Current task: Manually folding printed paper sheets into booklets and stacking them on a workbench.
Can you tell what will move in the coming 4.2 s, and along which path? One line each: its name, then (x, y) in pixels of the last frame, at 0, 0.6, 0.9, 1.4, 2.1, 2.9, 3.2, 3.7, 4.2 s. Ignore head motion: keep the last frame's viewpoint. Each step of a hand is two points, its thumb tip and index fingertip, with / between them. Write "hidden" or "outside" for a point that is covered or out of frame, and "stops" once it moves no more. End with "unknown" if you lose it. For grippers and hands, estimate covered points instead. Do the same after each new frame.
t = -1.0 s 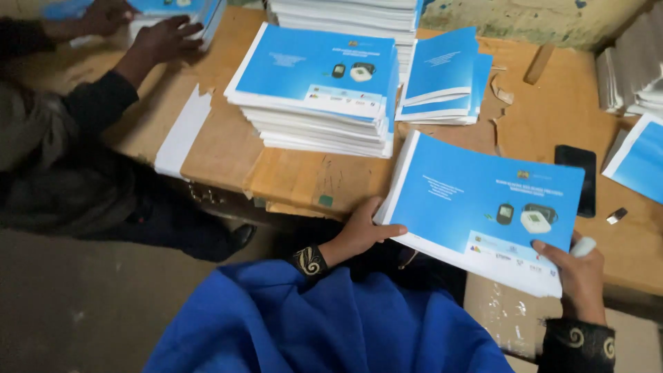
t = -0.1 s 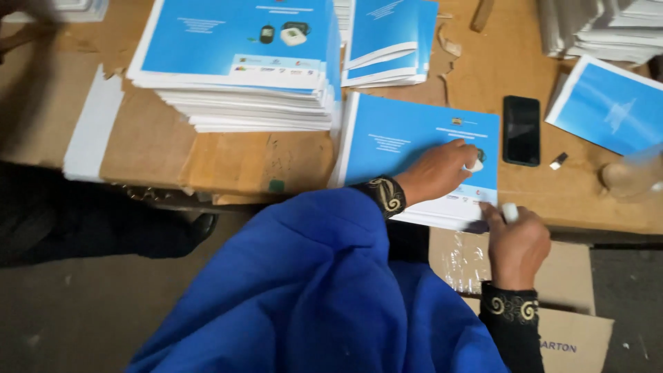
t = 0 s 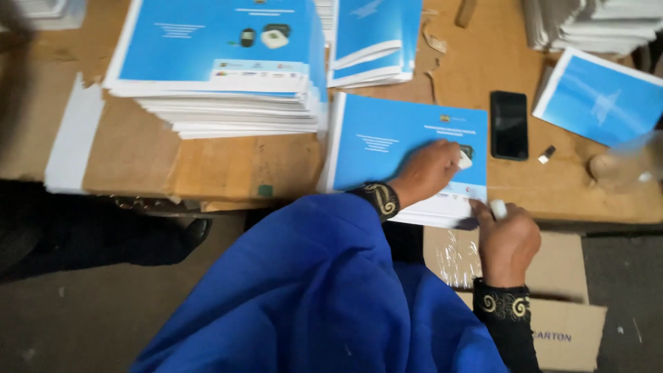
small stack of blue printed sheets: (406, 162) (418, 171) stops
blue printed booklet sheet: (411, 156) (421, 150) (422, 153) (418, 153) (462, 160) (460, 134) (460, 130) (384, 137) (403, 182)
small white folding tool: (498, 209) (498, 239) (489, 241) (498, 232) (586, 190) (531, 186) (511, 194) (397, 222) (450, 214)
left hand: (457, 166)/(457, 162) (488, 153)/(462, 155) (489, 159)/(462, 157) (482, 154)/(465, 152) (365, 189)/(378, 148) (363, 139)/(362, 120) (359, 151)/(353, 134) (379, 166)/(366, 164) (355, 159)/(358, 138)
right hand: (474, 205)/(495, 221) (462, 213)/(478, 218) (459, 215)/(473, 221) (468, 217)/(490, 218) (553, 164)/(543, 166) (501, 167)/(516, 169) (487, 176)/(507, 174) (381, 213)/(379, 179) (427, 191)/(425, 173)

